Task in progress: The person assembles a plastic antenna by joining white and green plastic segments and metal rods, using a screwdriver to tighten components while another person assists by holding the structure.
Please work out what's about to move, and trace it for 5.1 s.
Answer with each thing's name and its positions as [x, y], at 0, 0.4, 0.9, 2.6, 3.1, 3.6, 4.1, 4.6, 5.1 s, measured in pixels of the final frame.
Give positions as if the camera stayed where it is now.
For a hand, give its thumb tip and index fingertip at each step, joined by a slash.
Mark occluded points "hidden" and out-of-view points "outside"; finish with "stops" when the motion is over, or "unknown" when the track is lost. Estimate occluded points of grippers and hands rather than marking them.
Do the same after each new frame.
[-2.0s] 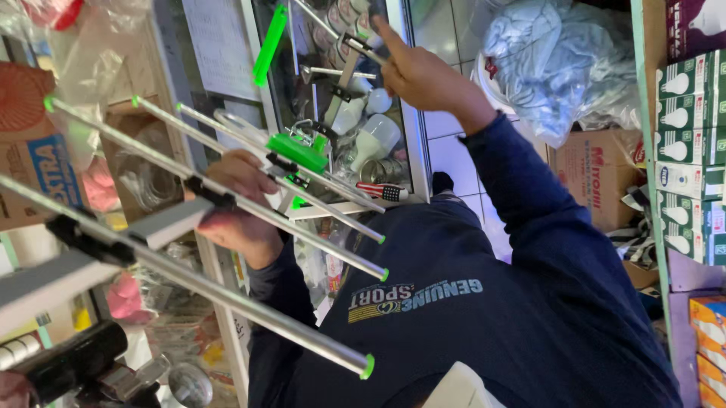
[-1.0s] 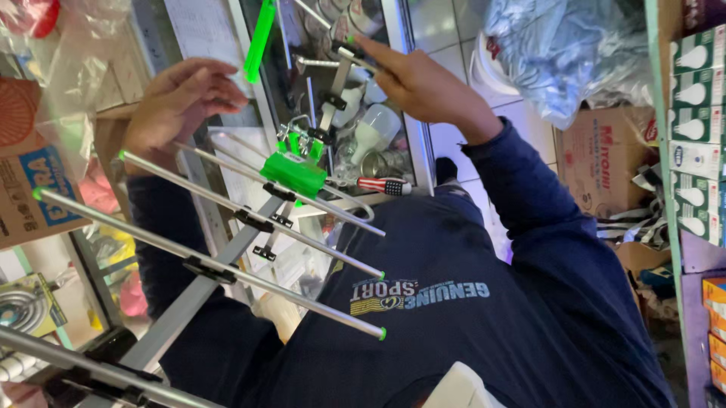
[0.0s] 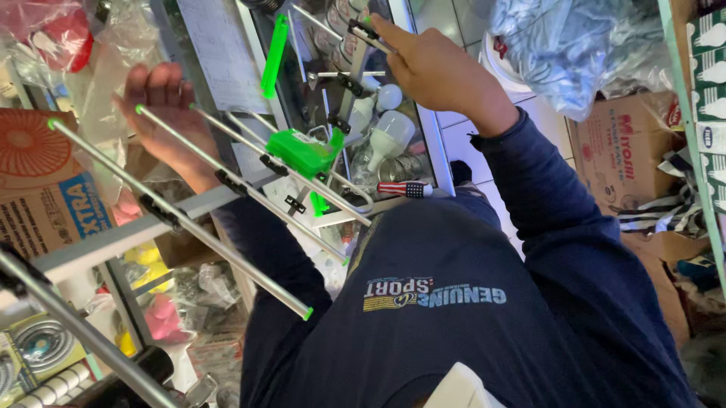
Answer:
antenna with metal rods and green plastic parts: [293, 156] [287, 147] [285, 150] [262, 158] [264, 156] [250, 166] [279, 161] [310, 137] [319, 115]
thin silver metal rod: [382, 48] [381, 38] [377, 28] hidden hidden hidden [386, 67] hidden hidden
left hand: [117, 104]/[141, 73] [157, 212]/[199, 154] [177, 227]/[207, 177] [184, 153]/[201, 140] [191, 146]/[199, 138] [174, 156]/[215, 142] [193, 158]/[213, 141] [239, 95]/[248, 106] unknown
right hand: [392, 59]/[374, 16] [392, 53]/[379, 2] [391, 35]/[401, 34] unknown

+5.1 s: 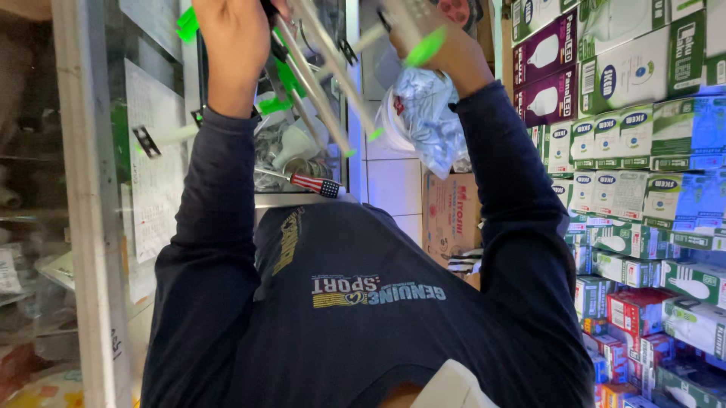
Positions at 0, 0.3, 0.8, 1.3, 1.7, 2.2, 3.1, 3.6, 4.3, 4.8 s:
antenna with metal rods and green plastic parts: [281, 70] [285, 69] [285, 70] [290, 78] [292, 78] [277, 66] [274, 59] stops
thin silver metal rod: hidden hidden hidden [387, 15] [380, 9] outside outside outside outside outside
right hand: [398, 18]/[395, 9] [394, 19]/[386, 5] [382, 16]/outside [391, 29]/outside [384, 20]/[382, 3] [379, 9]/outside outside outside outside outside

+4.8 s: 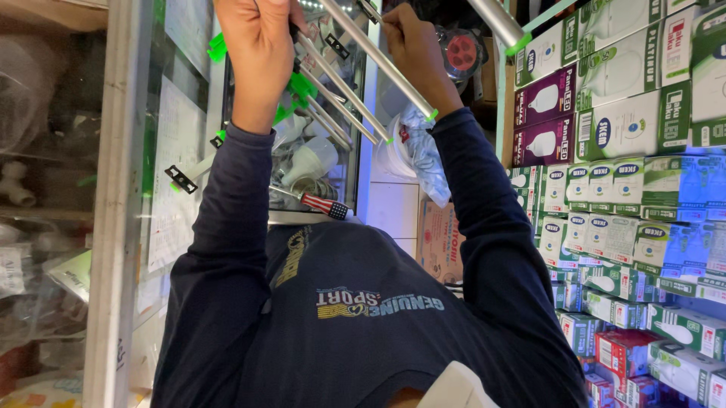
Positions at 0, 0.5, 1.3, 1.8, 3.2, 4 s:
antenna with metal rods and green plastic parts: [298, 85] [301, 84] [303, 85] [304, 86] [285, 88] [281, 91]
thin silver metal rod: [377, 16] [379, 19] [378, 21] hidden [394, 48] [386, 36]
left hand: outside/[291, 21] outside/[294, 19] outside/[301, 21] outside/[296, 18] outside/[269, 14] [165, 96]/[195, 10]
right hand: [385, 26]/[388, 22] [384, 26]/[388, 20] [385, 30]/[389, 25] [388, 29]/[390, 24] [399, 59]/[396, 46] [386, 48]/[376, 10]

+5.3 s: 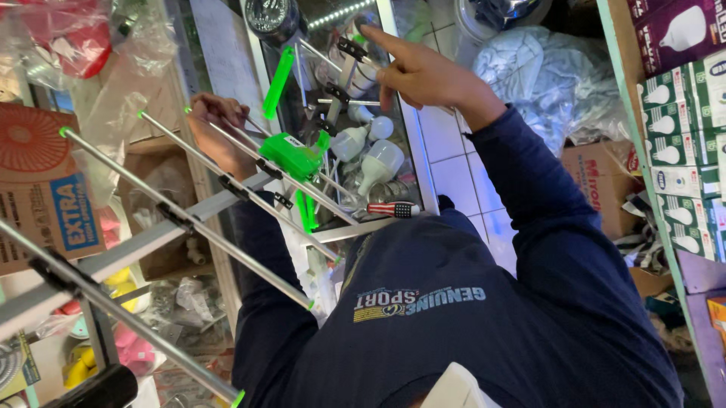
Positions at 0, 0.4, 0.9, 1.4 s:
antenna with metal rods and green plastic parts: [287, 159] [307, 148] [326, 128] [326, 131]
thin silver metal rod: [380, 68] [398, 63] [393, 30] [392, 32]
left hand: [196, 101]/[216, 106] [213, 96]/[237, 97] [244, 79]/[263, 79] [248, 82]/[265, 80]
right hand: [380, 74]/[365, 23] [394, 71]/[381, 13] [396, 41]/outside [395, 42]/[382, 0]

